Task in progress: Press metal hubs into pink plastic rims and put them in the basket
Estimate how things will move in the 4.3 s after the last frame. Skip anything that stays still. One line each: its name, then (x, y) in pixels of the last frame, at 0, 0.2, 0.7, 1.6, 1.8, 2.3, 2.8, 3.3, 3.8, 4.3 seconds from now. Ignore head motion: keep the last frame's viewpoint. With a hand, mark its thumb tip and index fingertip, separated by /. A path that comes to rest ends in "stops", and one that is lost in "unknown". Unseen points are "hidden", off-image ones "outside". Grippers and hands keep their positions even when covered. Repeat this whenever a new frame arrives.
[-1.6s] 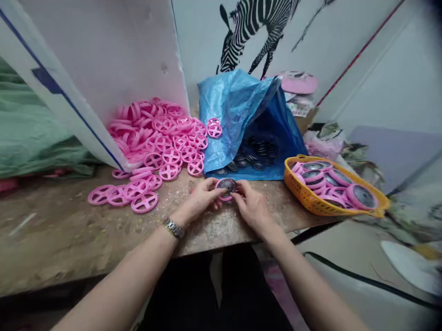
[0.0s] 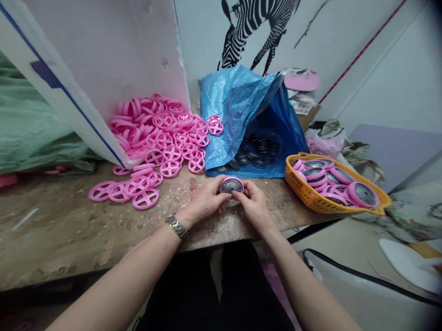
pink plastic rim: (196, 165) (196, 165) (196, 165) (196, 165) (196, 165) (197, 159) (201, 169) (204, 171) (205, 172) (216, 178)
left hand: (231, 195)/(234, 184) (233, 194)/(234, 182) (237, 193)/(239, 180) (219, 181)/(222, 179) (199, 170)/(199, 166) (202, 170)/(198, 161) (200, 170)/(204, 168) (198, 174)/(206, 170) (199, 175)/(206, 173) (210, 180)/(219, 169)
right hand: (232, 192)/(234, 187) (232, 190)/(233, 187) (236, 189)/(236, 189) (339, 178)/(334, 170) (315, 183)/(306, 180) (245, 193)/(239, 194) (222, 171)/(224, 169) (218, 170)/(224, 162) (223, 171)/(228, 175) (225, 176)/(227, 175)

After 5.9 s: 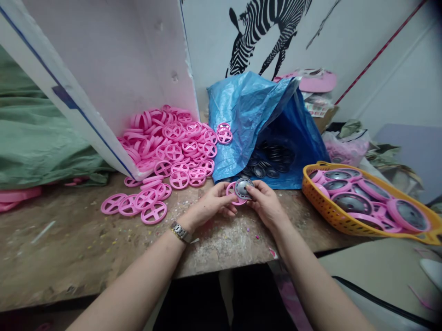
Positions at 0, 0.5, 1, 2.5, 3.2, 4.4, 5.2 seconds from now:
pink plastic rim: (236, 193) (237, 193) (238, 195) (354, 164) hidden hidden hidden
round metal hub: (244, 188) (237, 194) (238, 196) (354, 164) hidden hidden hidden
pink plastic rim: (180, 179) (180, 179) (180, 179) (180, 179) hidden (213, 175) (230, 189)
round metal hub: hidden hidden hidden hidden hidden (252, 165) (253, 182)
left hand: (241, 198)/(238, 190) (239, 195)/(237, 192) (236, 189)/(236, 196) (242, 196)/(240, 189) (203, 179)/(197, 171) (209, 171)/(207, 176) (228, 185)/(225, 187)
right hand: (245, 185)/(248, 187) (238, 191)/(237, 190) (238, 194)/(240, 197) (359, 161)/(358, 153) (295, 181)/(286, 182) (253, 169)/(251, 169) (261, 180)/(261, 185)

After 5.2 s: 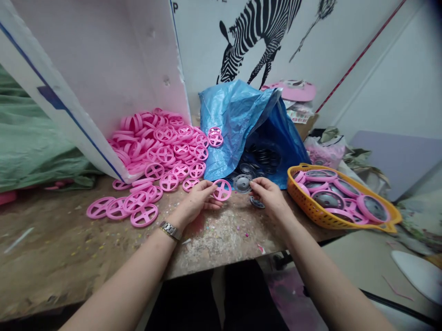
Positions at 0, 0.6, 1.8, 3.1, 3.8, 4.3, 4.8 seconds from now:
pink plastic rim: (221, 190) (226, 194) (231, 197) hidden hidden hidden hidden
round metal hub: (242, 183) (227, 194) (231, 196) hidden hidden hidden hidden
round metal hub: (257, 201) hidden (262, 200) (262, 200) (256, 199) (255, 204) (240, 192)
pink plastic rim: (191, 184) (191, 184) (191, 184) (191, 184) (195, 186) (198, 187) (217, 194)
left hand: (219, 187)/(216, 189) (227, 195)/(226, 192) (232, 203)/(234, 192) (230, 199)/(231, 195) (201, 185)/(199, 182) (202, 190)/(196, 188) (224, 198)/(216, 194)
right hand: (249, 181)/(250, 186) (233, 191)/(235, 190) (232, 196)/(234, 196) unknown

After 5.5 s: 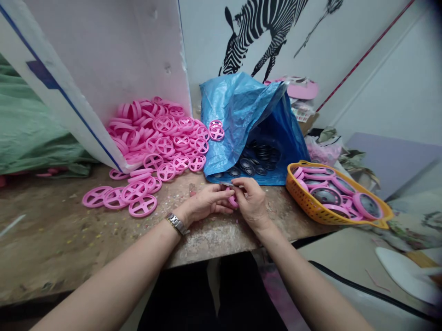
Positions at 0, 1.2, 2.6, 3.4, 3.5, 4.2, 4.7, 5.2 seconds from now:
round metal hub: (230, 187) (231, 188) (237, 195) (290, 181) (332, 169) hidden hidden hidden
pink plastic rim: (231, 198) (231, 188) (237, 194) (282, 180) (324, 168) hidden hidden hidden
left hand: (236, 193)/(236, 195) (234, 190)/(233, 187) (239, 191)/(236, 196) (237, 189)/(234, 189) (236, 190)/(232, 191) (215, 183)/(211, 184) (158, 203)/(152, 192) (155, 208)/(150, 198)
right hand: (235, 186)/(231, 187) (239, 197)/(234, 189) (241, 189)/(237, 192) (279, 177)/(276, 178) (321, 165)/(317, 162) (343, 185)/(341, 180) (342, 201)/(342, 193) (308, 225)/(295, 218)

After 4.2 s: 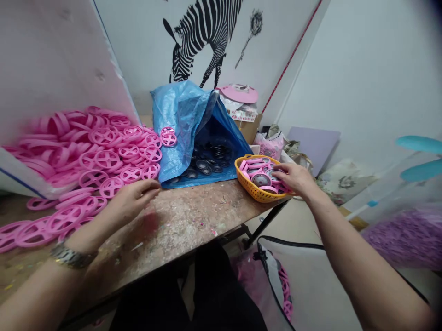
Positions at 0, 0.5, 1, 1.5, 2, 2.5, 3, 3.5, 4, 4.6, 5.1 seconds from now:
pink plastic rim: hidden hidden hidden (118, 222) (119, 223) (139, 221) stops
pink plastic rim: (12, 235) (12, 235) (12, 235) outside (67, 235) (112, 230) (110, 234) (110, 234) (110, 234) (110, 234) (127, 230)
pink plastic rim: hidden hidden hidden hidden hidden hidden hidden outside outside outside (90, 245)
left hand: (161, 192)/(161, 193) (98, 227)/(91, 217) (97, 234)/(90, 224) (102, 226)/(88, 210) (85, 222)/(69, 210) (115, 193)/(103, 179) (119, 164)/(105, 157) (142, 187)/(139, 177) (122, 198)/(118, 200) (10, 287)/(1, 273) (102, 246)/(89, 221)
right hand: (272, 172)/(272, 168) (273, 184)/(274, 178) (240, 210)/(232, 206) (202, 226)/(195, 227) stops

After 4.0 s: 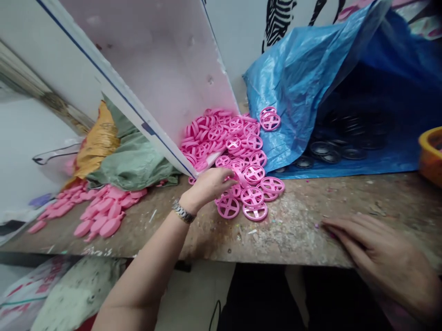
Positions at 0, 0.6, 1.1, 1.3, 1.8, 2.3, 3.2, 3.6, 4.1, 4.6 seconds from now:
pink plastic rim: (193, 180) (193, 180) (193, 180) (193, 180) (195, 183) (198, 186) (290, 183) (290, 187) (278, 181) (273, 180)
pink plastic rim: (228, 207) (228, 207) (240, 206) stops
pink plastic rim: (184, 217) (185, 220) (219, 211) stops
left hand: (237, 180)/(234, 181) (191, 222)/(187, 212) (227, 215)/(217, 194) (207, 192)/(202, 182) (201, 190)/(195, 179) (203, 189)/(198, 194) (290, 193)/(280, 172) (293, 184)/(293, 186) (281, 181)/(275, 181) (277, 179)/(270, 178)
right hand: (335, 233)/(322, 225) (333, 231)/(322, 225) (334, 233)/(322, 227) (333, 232)/(324, 225) (334, 234)/(325, 227) (335, 233)/(324, 226) (297, 184)/(296, 183) (307, 186)/(293, 182) (321, 142)/(330, 141) (319, 147)/(327, 148)

